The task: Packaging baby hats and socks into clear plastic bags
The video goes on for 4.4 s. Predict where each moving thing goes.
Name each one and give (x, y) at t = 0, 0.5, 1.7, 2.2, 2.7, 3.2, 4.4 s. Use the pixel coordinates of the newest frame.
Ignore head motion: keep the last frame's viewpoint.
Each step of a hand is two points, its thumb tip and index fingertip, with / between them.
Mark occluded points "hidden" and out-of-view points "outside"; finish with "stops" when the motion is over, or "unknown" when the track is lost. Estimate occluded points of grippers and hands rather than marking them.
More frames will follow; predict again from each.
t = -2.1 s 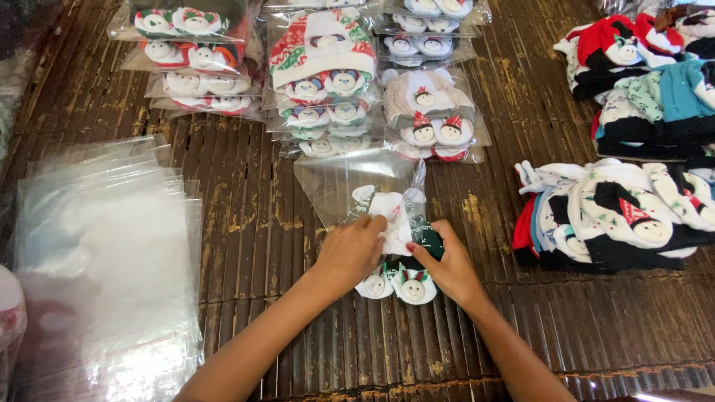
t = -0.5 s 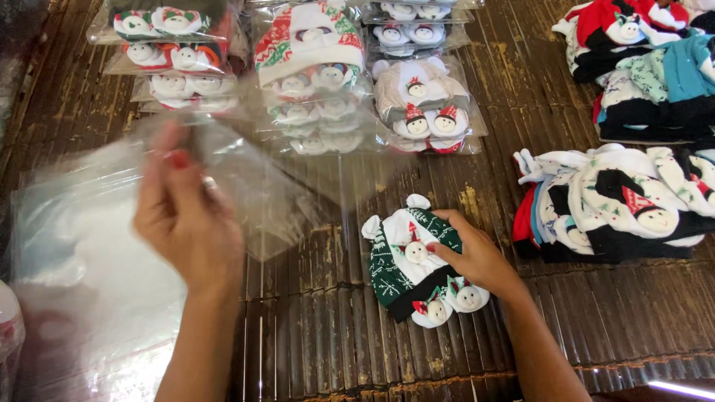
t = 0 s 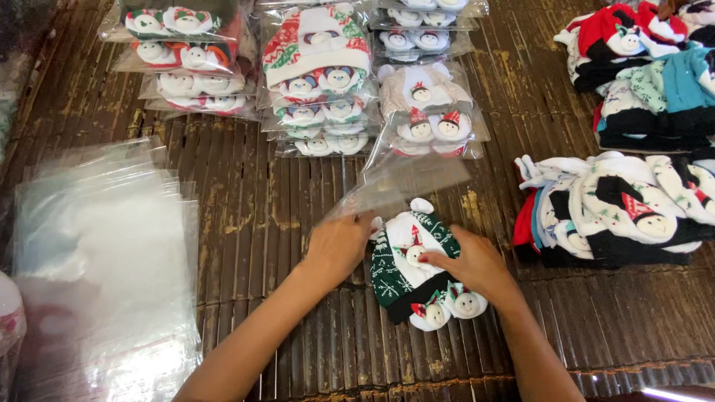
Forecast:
green Christmas baby hat with booties tucked in: (418, 264) (408, 278) (433, 253) (410, 277) (412, 265) (387, 226) (385, 230)
clear plastic bag: (397, 182) (333, 197) (346, 193) (340, 209) (342, 210) (339, 210) (374, 228)
left hand: (370, 231)/(366, 228) (360, 210)/(366, 210) (415, 258)/(429, 229) (415, 256)/(412, 210) (400, 255)/(413, 216) (394, 248)/(412, 210) (408, 297)/(441, 254)
right hand: (422, 261)/(443, 247) (428, 266)/(420, 244) (389, 285)/(395, 273) (431, 258)/(415, 249) (431, 262)/(442, 243) (437, 231)/(429, 214) (414, 273)/(415, 247)

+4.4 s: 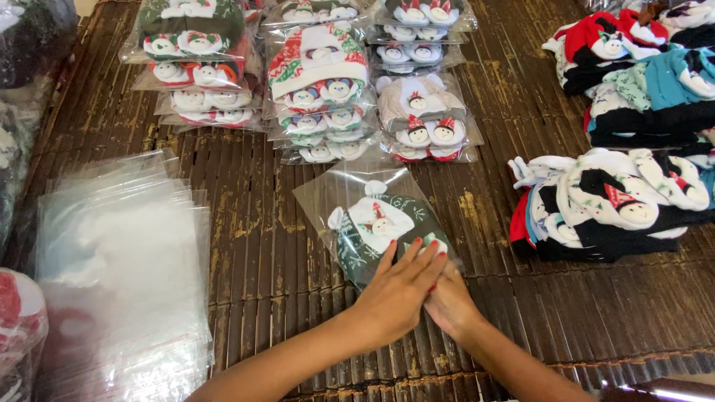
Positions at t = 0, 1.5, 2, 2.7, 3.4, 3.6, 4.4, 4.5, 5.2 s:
green Christmas baby hat with booties tucked in: (387, 231) (381, 220) (378, 220) (383, 220) (385, 221) (387, 219) (379, 221) (375, 220) (373, 218)
clear plastic bag: (375, 229) (379, 231) (376, 231) (382, 234) (388, 245) (389, 243) (380, 243) (375, 241) (374, 238)
left hand: (410, 293)/(440, 251) (422, 306)/(452, 269) (419, 309)/(450, 275) (433, 321)/(457, 285) (343, 214)/(345, 202) (337, 232)/(328, 212) (329, 247)/(332, 220) (320, 240)/(321, 211) (319, 259)/(312, 231)
right hand: (416, 272)/(416, 247) (380, 261)/(376, 226) (365, 266)/(374, 225) (367, 269)/(372, 229) (437, 368)/(431, 368) (413, 334)/(385, 291) (375, 321)/(371, 275) (396, 367)/(382, 337) (443, 261)/(438, 263)

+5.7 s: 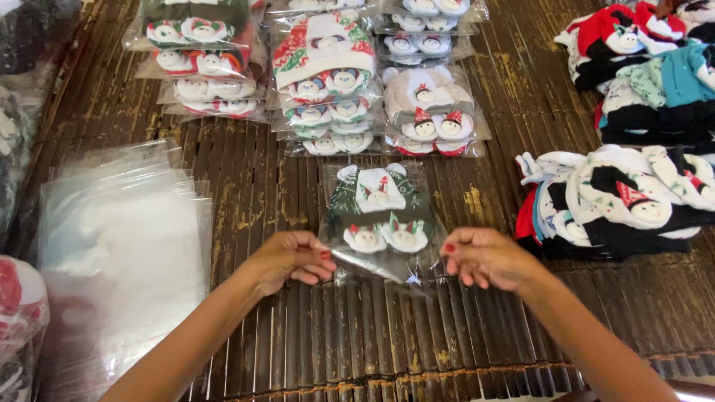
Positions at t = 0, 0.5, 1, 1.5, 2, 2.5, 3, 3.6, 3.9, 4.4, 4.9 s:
green Christmas baby hat with booties tucked in: (381, 209) (380, 203) (379, 213) (459, 93) (435, 78) (425, 76) stops
clear plastic bag: (381, 221) (380, 205) (380, 213) (459, 93) (435, 78) (425, 76) stops
white baby hat with ears and black brim: (637, 204) (637, 204) (637, 204) (637, 204) (637, 204) (637, 204) (634, 186) (388, 237) stops
white bootie with red-hatted snowman: (627, 194) (627, 194) (627, 194) (627, 194) (627, 194) (627, 194) (610, 177) (363, 244) (367, 256) (367, 249) (366, 248)
white bootie with red-hatted snowman: (685, 178) (685, 178) (685, 178) (685, 178) (685, 178) (685, 178) (673, 157) (462, 242) (460, 247) (458, 254) (454, 256)
white bootie with teal-hatted snowman: hidden hidden hidden hidden hidden hidden hidden (337, 282) (332, 299) stops
white bootie with teal-hatted snowman: hidden hidden hidden hidden hidden hidden hidden (486, 224) (483, 236) (476, 217) (462, 221)
left hand: (327, 254)/(327, 252) (326, 254)/(329, 250) (335, 244)/(327, 215) (396, 134)/(409, 126) (412, 140)/(421, 130) (383, 212)/(387, 201) (330, 219)/(337, 210) (342, 241)/(356, 223) (352, 250)/(361, 225) (350, 236)/(357, 218) (347, 237)/(350, 218)
right hand: (450, 246)/(443, 250) (445, 255)/(440, 250) (436, 246)/(437, 212) (511, 148)/(506, 131) (486, 108)/(477, 103) (494, 176)/(479, 157) (621, 219)/(604, 170) (379, 284)/(382, 233) (406, 256)/(405, 231) (452, 261)/(460, 218) (458, 248)/(454, 230)

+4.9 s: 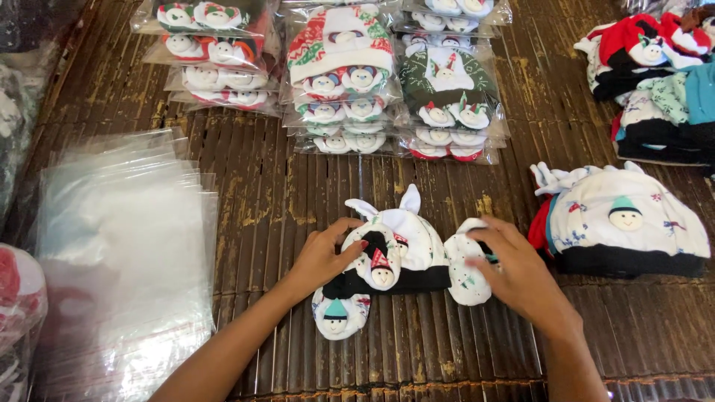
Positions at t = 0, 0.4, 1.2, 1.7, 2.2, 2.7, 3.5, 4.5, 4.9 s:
white bootie with red-hatted snowman: (467, 271) (473, 264) (609, 214) (609, 214) (609, 214) (609, 214) (609, 214) (659, 191) (506, 213)
white bootie with teal-hatted snowman: (338, 312) (338, 312) (338, 312) (376, 314) (440, 243) (436, 245) (456, 235) (480, 239) (480, 239)
white bootie with teal-hatted snowman: (478, 237) (517, 233) (657, 221) stops
left hand: (360, 245)/(363, 226) (366, 247)/(367, 227) (365, 250)/(365, 231) (361, 249)/(362, 229) (360, 245)/(358, 224) (360, 243)/(356, 220) (355, 235)/(361, 200) (354, 243)/(365, 208) (353, 245)/(370, 211)
right hand: (471, 264)/(469, 245) (480, 290)/(461, 250) (441, 298)/(439, 297) (395, 324)/(374, 300) (474, 275)/(441, 240) (437, 245)/(443, 226) (466, 227)/(463, 207) (700, 195)/(701, 188) (546, 219)/(549, 194)

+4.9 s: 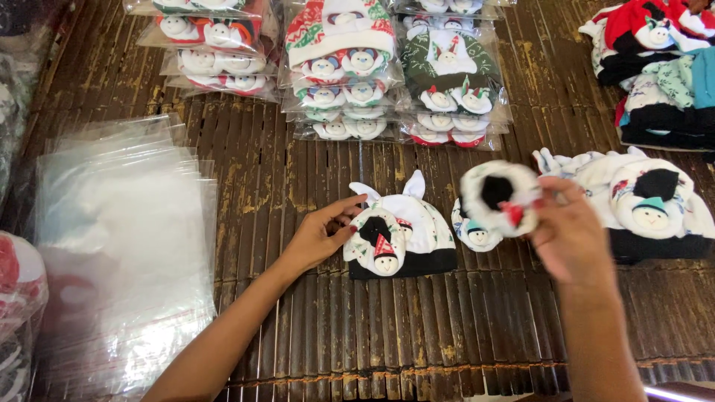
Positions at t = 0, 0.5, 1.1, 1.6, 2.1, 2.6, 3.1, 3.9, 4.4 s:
white baby hat with ears and black brim: (403, 236) (403, 236) (403, 236) (403, 236) (388, 234) stops
white bootie with red-hatted snowman: (381, 243) (378, 244) (367, 242) (367, 242) (364, 238) (358, 240) (359, 245) (425, 206) (423, 231)
white bootie with red-hatted snowman: (502, 199) (420, 234) (420, 234) (454, 202) (457, 219) stops
white bootie with teal-hatted snowman: (475, 231) (468, 219) (505, 216) stops
left hand: (348, 234)/(365, 199) (348, 228)/(361, 196) (337, 217)/(348, 188) (337, 210)/(344, 186) (346, 214)/(346, 181) (398, 197)/(382, 195) (393, 185)/(389, 180) (371, 272)/(375, 255) (367, 247)/(377, 238)
right hand: (542, 205)/(545, 180) (472, 222)/(463, 209) (460, 227)/(454, 216) (468, 210)/(457, 190) (382, 278)/(359, 245) (374, 253)/(362, 238) (369, 271)/(358, 249) (456, 195)/(439, 193) (421, 245)/(424, 220)

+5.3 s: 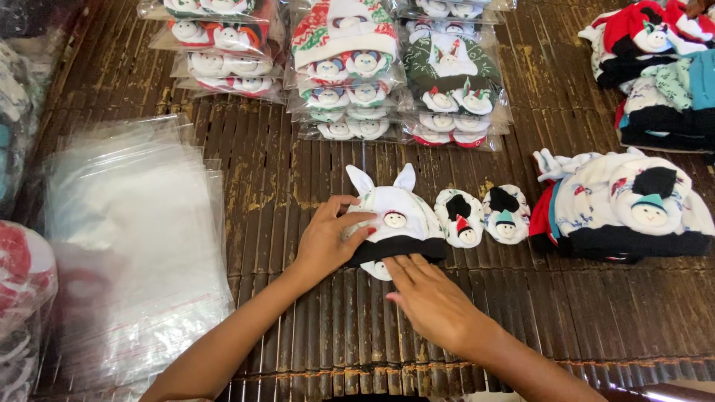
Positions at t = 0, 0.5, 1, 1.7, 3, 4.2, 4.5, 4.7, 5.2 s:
white bootie with red-hatted snowman: (459, 218) (459, 218) (459, 218) (459, 218) (422, 254) (420, 263) (425, 261) hidden hidden
left hand: (368, 232)/(372, 218) (371, 239)/(380, 221) (365, 234)/(379, 221) (367, 231)/(373, 217) (394, 253)/(396, 247) (393, 257)/(406, 251) (388, 261)/(398, 252) (372, 263)/(376, 251) (363, 264)/(368, 255)
right hand: (389, 293)/(388, 255) (387, 286)/(398, 257) (393, 281)/(389, 267) (422, 264)/(420, 254) (415, 275)/(409, 253) (428, 259)/(428, 255) (435, 245)/(432, 238) (410, 266)/(405, 262) (393, 273)/(393, 270)

